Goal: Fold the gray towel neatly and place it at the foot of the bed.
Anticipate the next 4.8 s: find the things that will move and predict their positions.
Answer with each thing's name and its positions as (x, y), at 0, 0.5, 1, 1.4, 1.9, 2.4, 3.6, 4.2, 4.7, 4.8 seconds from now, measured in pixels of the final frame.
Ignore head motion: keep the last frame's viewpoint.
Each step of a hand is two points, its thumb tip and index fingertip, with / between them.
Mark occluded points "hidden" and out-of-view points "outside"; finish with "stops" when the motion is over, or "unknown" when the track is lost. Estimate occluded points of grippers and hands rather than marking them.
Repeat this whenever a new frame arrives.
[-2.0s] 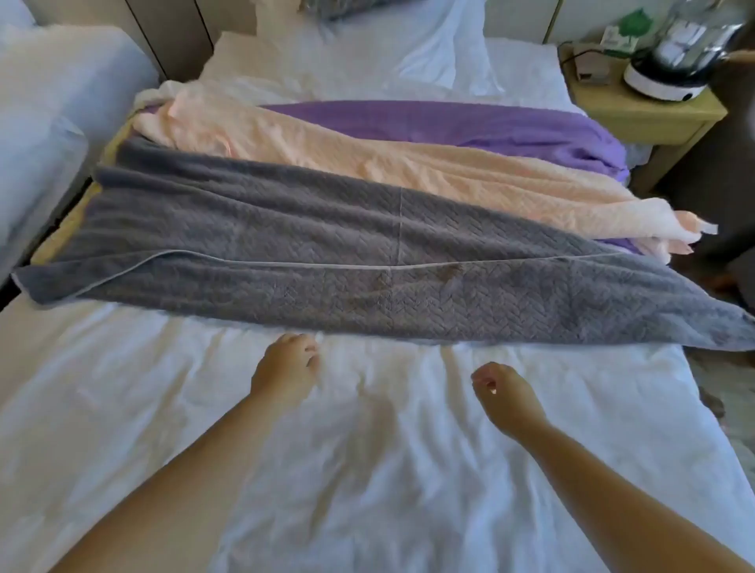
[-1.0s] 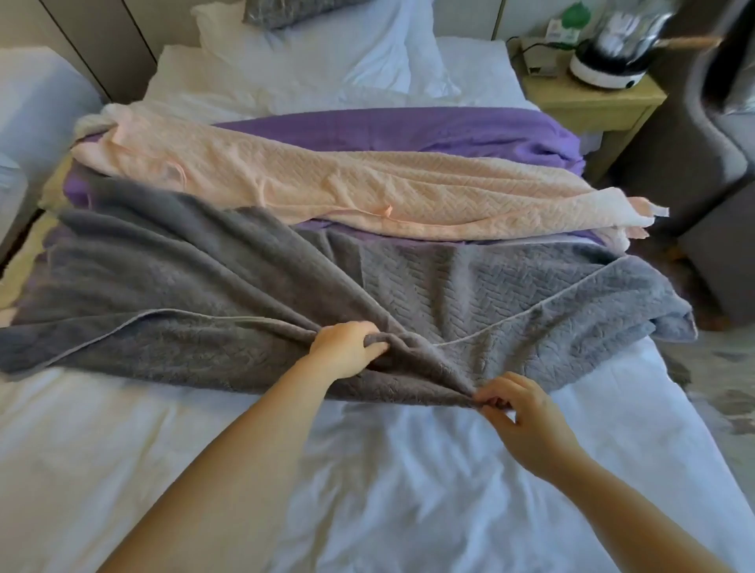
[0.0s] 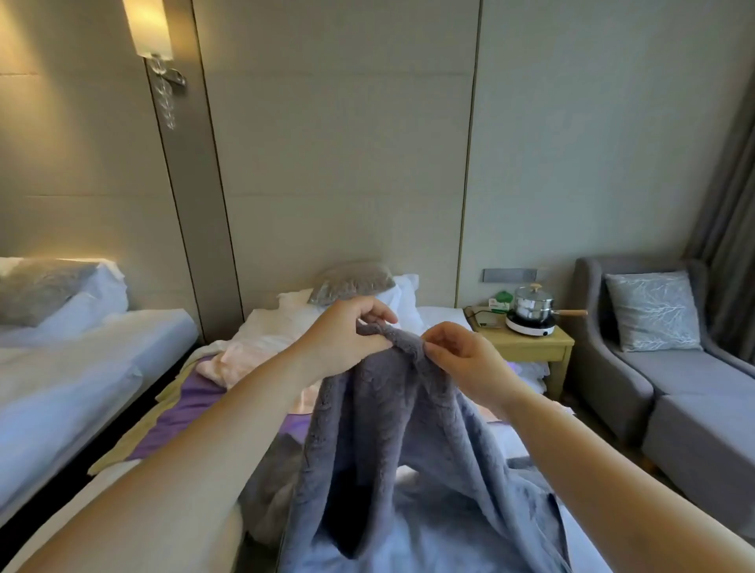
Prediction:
gray herringbone towel: (401, 455) (410, 473) (407, 456) (402, 433) (404, 400) (396, 450) (395, 436) (392, 436) (376, 443) (374, 444)
left hand: (391, 340)/(398, 325) (389, 328)/(406, 332) (404, 306)/(419, 291) (385, 253)/(394, 248) (320, 250)/(312, 243) (426, 309)/(427, 315) (362, 310)/(362, 298) (398, 293)/(406, 300) (395, 293)/(407, 296) (393, 293)/(404, 295)
right hand: (423, 345)/(418, 346) (416, 342)/(415, 332) (428, 336)/(429, 329) (418, 354)/(420, 360) (454, 303)/(436, 305) (433, 350)/(429, 337) (446, 321)/(442, 328) (469, 357)/(458, 347) (420, 370)/(415, 358) (416, 371)/(413, 354)

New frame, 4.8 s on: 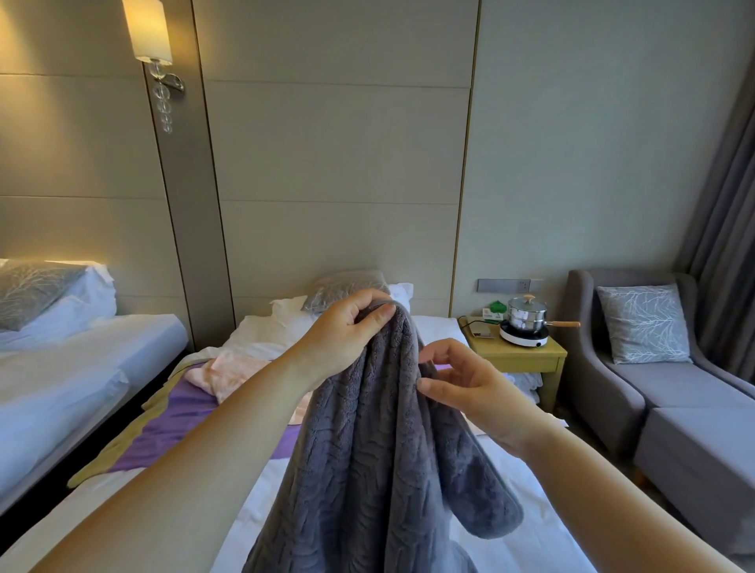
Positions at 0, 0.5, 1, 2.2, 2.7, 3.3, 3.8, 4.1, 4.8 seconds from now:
gray herringbone towel: (372, 461) (368, 450) (429, 478) (403, 470) (398, 477) (398, 476) (393, 473) (398, 476) (396, 479)
left hand: (393, 304)/(404, 307) (355, 286)/(365, 292) (423, 354)/(424, 373) (379, 357)/(402, 351) (424, 359)/(436, 350) (418, 343)/(430, 346) (409, 336)/(427, 328) (429, 353)/(424, 358) (424, 351)/(437, 334)
right hand: (417, 385)/(413, 367) (429, 396)/(438, 401) (420, 367)/(425, 370) (445, 369)/(463, 366) (440, 378)/(447, 369) (435, 388)/(441, 382) (437, 382)/(431, 380) (432, 370)/(435, 367) (424, 358)/(436, 362)

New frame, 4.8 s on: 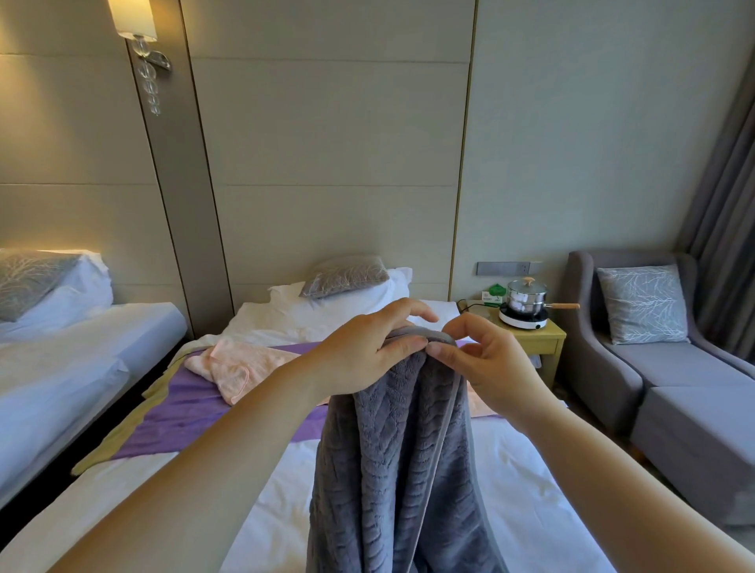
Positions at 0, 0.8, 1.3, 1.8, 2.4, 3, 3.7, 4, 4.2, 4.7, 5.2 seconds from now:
gray herringbone towel: (399, 467) (380, 440) (388, 420) (401, 454) (370, 429) (417, 522) (400, 475) (416, 496) (429, 534) outside outside
left hand: (425, 335)/(439, 318) (377, 257)/(395, 250) (304, 265)/(323, 252) (433, 348)/(432, 335) (347, 262)/(343, 248) (437, 391)/(439, 390) (350, 301)/(352, 300) (318, 317)/(332, 309) (356, 375)/(365, 369) (444, 446)/(467, 444) (410, 437)/(392, 414)
right hand: (426, 343)/(439, 347) (379, 410)/(384, 404) (451, 302)/(441, 305) (427, 330)/(420, 328) (456, 403)/(453, 411) (448, 385)/(430, 379) (499, 426)/(471, 412) (514, 385)/(512, 408) (500, 384)/(497, 399) (497, 445)/(483, 421) (486, 426)/(471, 425)

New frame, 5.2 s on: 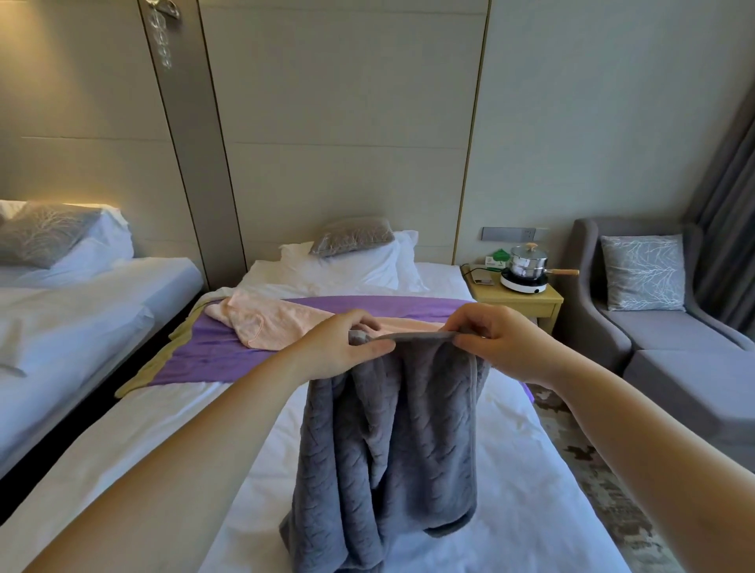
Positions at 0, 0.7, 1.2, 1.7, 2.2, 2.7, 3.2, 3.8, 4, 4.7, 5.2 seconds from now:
gray herringbone towel: (387, 449) (374, 489) (369, 353) (364, 289) (351, 446) (367, 480) (375, 488) (397, 509) (395, 512) (369, 512) (334, 516)
left hand: (394, 341)/(383, 330) (307, 379)/(280, 382) (304, 232)/(299, 243) (261, 237)/(269, 234) (194, 534)/(210, 535) outside outside outside outside outside outside
right hand: (454, 335)/(442, 333) (427, 392)/(440, 391) (435, 243)/(431, 242) (457, 246)/(450, 238) (476, 539)/(459, 537) outside outside outside outside outside outside

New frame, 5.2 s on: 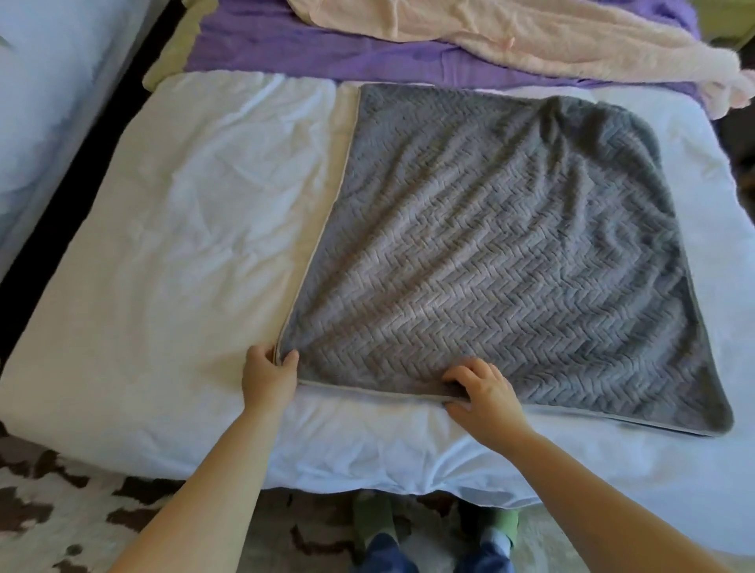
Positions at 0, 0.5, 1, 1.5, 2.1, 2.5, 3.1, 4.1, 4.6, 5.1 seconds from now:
gray herringbone towel: (501, 242) (505, 247) (503, 253) (457, 252) (457, 252) (478, 224) (494, 204) (526, 183) (505, 199) (509, 215)
left hand: (294, 352)/(277, 361) (470, 377)/(465, 346) (563, 419)/(547, 383) (579, 314)/(570, 277) (559, 230)/(545, 210) (555, 171)/(548, 156) (571, 109)/(566, 110) (571, 101)/(571, 91) (475, 110)/(460, 96) (371, 99)/(344, 107)
right hand: (447, 401)/(443, 375) (661, 411)/(686, 407) (719, 449)/(722, 452) (641, 327)/(651, 295) (620, 252)/(629, 235) (651, 159)/(659, 157) (646, 99)/(632, 109) (659, 104)/(672, 88) (593, 115)/(605, 98) (493, 122)/(496, 110)

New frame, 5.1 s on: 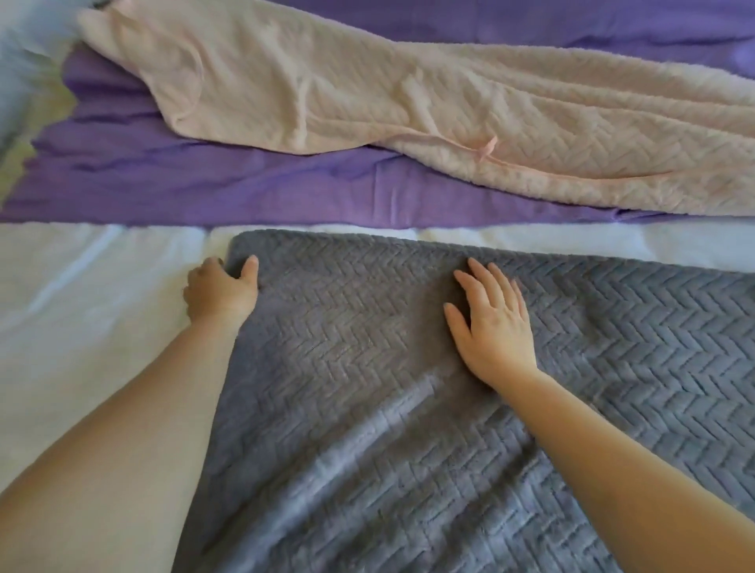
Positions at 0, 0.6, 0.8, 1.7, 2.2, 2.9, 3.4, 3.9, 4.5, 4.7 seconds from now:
gray herringbone towel: (484, 455) (426, 397) (426, 406) (438, 478) outside outside outside outside outside outside
left hand: (251, 258)/(216, 266) (235, 189)/(222, 188) (282, 231)/(274, 209) (595, 491)/(605, 427) outside outside outside outside outside outside
right hand: (449, 304)/(458, 273) (399, 216)/(403, 214) (388, 247)/(389, 222) (728, 497)/(747, 435) outside outside outside outside outside outside

